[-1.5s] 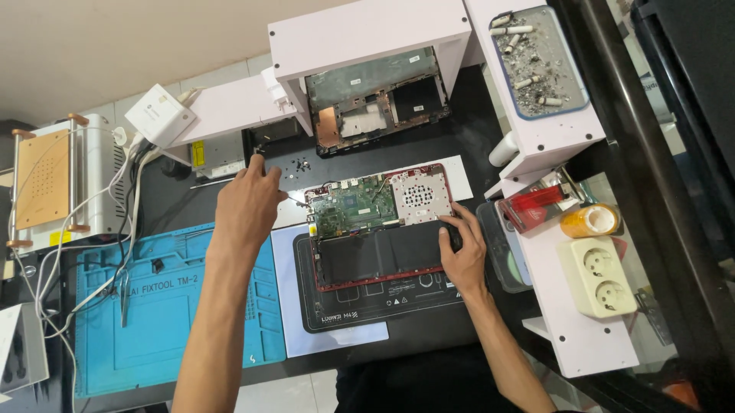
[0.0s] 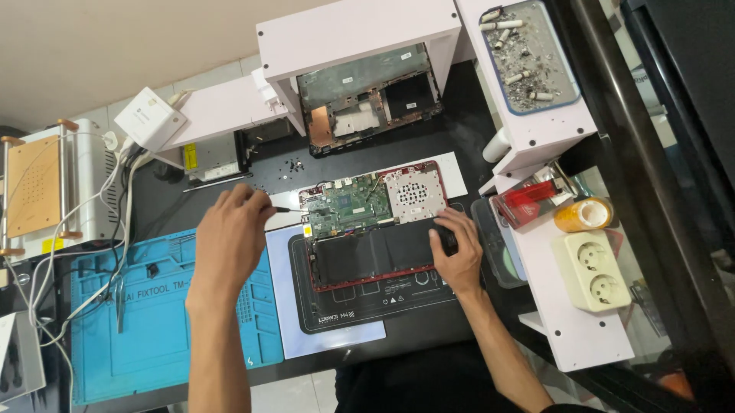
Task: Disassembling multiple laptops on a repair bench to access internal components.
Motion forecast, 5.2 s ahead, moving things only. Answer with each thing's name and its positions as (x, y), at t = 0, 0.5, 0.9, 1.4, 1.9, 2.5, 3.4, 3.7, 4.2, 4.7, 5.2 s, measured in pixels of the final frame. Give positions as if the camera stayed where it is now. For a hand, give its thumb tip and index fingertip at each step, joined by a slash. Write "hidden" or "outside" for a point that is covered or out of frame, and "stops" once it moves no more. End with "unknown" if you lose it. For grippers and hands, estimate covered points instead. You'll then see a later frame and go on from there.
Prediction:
black precision screwdriver: (285, 210) (358, 235) (361, 237) (377, 241) (402, 207) (423, 204) hidden hidden hidden hidden hidden
left hand: (272, 209)/(265, 209) (335, 238)/(333, 231) (340, 239)/(339, 232) (357, 239)/(354, 234) (392, 207)/(385, 207) (418, 203)/(408, 204) (444, 211)/(457, 197) (453, 199)/(452, 195) (444, 198)/(445, 190) (446, 201)/(444, 198) (444, 201)/(446, 192)
right hand: (435, 231)/(439, 218) (418, 246)/(419, 235) (422, 245)/(423, 241) (419, 250)/(416, 244) (441, 236)/(453, 215) (439, 235)/(450, 224) (442, 235)/(456, 217) (442, 236)/(452, 222) stops

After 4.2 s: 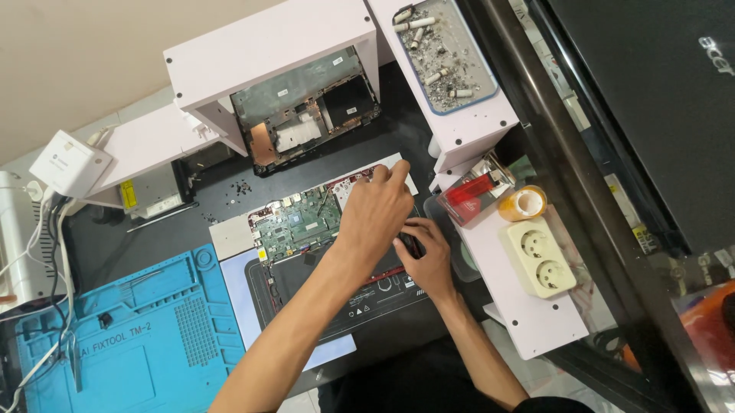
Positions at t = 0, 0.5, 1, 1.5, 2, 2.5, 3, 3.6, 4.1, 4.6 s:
black precision screwdriver: hidden hidden hidden hidden (393, 211) (345, 242) (283, 265) (218, 286) (219, 284) (223, 281)
left hand: (389, 206)/(389, 198) (391, 209)/(389, 206) (389, 209)/(389, 199) (391, 207)/(392, 198) (377, 210)/(376, 200) (338, 240)/(325, 238) (275, 265)/(264, 269) (213, 287)/(207, 286) (212, 285)/(205, 283) (216, 282)/(211, 278)
right hand: (397, 241)/(402, 228) (399, 241)/(404, 228) (399, 242)/(403, 227) (399, 242)/(403, 228) (397, 241)/(402, 227) (390, 249)/(390, 238) (345, 255)/(339, 244) (316, 291)/(309, 257) stops

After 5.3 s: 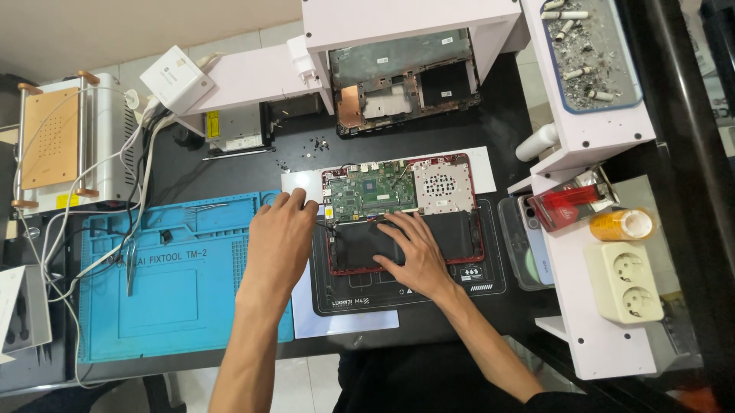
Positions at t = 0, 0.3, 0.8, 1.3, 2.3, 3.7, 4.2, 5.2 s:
black precision screwdriver: (317, 221) (322, 222) (320, 219) (317, 221) (313, 223) (313, 226) (314, 223) (346, 240)
left hand: (299, 222)/(307, 214) (309, 215)/(311, 212) (306, 216)/(305, 210) (308, 222)/(302, 219) (309, 224)/(302, 216) (299, 225)/(302, 214) (300, 221)/(298, 216) (332, 238)/(327, 234)
right hand: (376, 260)/(380, 225) (376, 260)/(379, 226) (376, 260)/(380, 227) (376, 259)/(379, 230) (377, 259)/(379, 229) (378, 260)/(380, 230) (378, 259)/(381, 230) (389, 247)/(387, 246)

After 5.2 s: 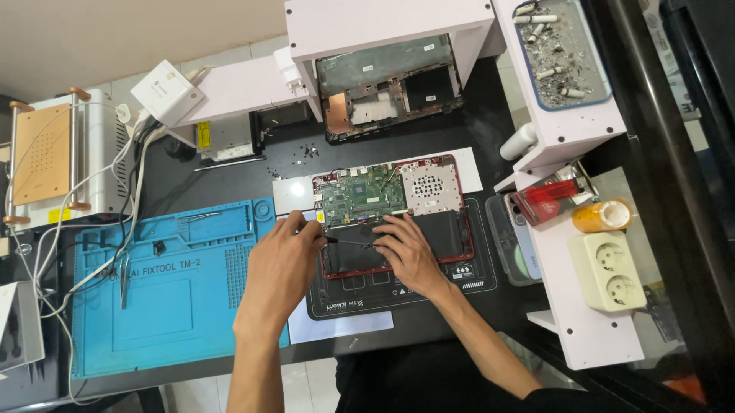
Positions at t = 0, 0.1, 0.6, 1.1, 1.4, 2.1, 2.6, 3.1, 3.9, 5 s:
black precision screwdriver: (335, 241) (333, 243) (316, 255) (300, 218) (311, 214) (311, 209) (315, 208) stops
left hand: (322, 239)/(317, 235) (316, 242)/(312, 238) (296, 256)/(292, 256) (288, 239)/(301, 248) (301, 229)/(317, 229) (303, 226)/(319, 225) (307, 226)/(319, 226) stops
right hand: (380, 248)/(377, 247) (380, 249)/(377, 248) (367, 253)/(356, 238) (332, 254)/(328, 214) (332, 253)/(326, 209) (335, 251)/(330, 204) (335, 250)/(332, 204) stops

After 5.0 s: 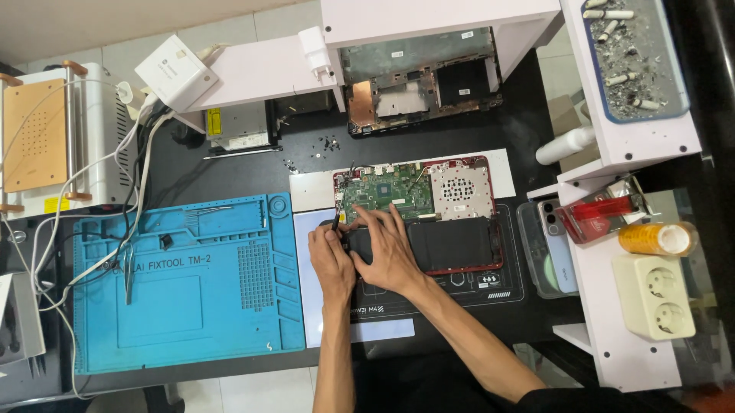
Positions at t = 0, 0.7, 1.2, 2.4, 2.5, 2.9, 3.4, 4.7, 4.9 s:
black precision screwdriver: (339, 215) (341, 214) (341, 218) (350, 222) (351, 222) (328, 230) (314, 257) (375, 265) (375, 265)
left hand: (330, 230)/(341, 232) (331, 229)/(341, 232) (327, 232)/(339, 230) (325, 232)/(339, 231) (325, 232)/(339, 232) (313, 236)/(324, 234) (305, 256)/(301, 258) (354, 268)/(342, 256) (357, 267)/(343, 250)
right hand: (354, 255)/(357, 204) (353, 254)/(356, 204) (352, 256)/(357, 204) (353, 254)/(359, 204) (353, 254)/(358, 205) (354, 254)/(358, 206) (356, 256)/(356, 212) (469, 281)/(483, 220) (467, 279)/(482, 225)

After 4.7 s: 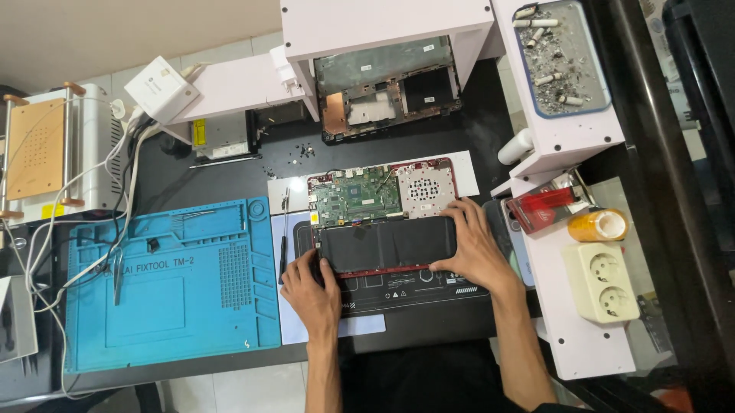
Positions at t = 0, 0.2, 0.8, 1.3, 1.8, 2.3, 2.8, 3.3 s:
flat black laptop battery: (387, 244) (387, 244) (391, 246) (389, 246) (390, 251) (393, 253) (390, 252) (382, 218)
left hand: (324, 262)/(313, 251) (327, 260)/(314, 246) (332, 255)/(320, 242) (367, 236)/(356, 221) (368, 234)/(354, 224) (354, 236)/(346, 222) (316, 251)/(311, 234) (310, 237)/(301, 217)
right hand: (434, 272)/(444, 213) (432, 270)/(443, 218) (435, 274)/(446, 215) (436, 276)/(442, 218) (436, 282)/(445, 224) (435, 284)/(445, 224) (453, 263)/(461, 221) (449, 221)/(452, 193)

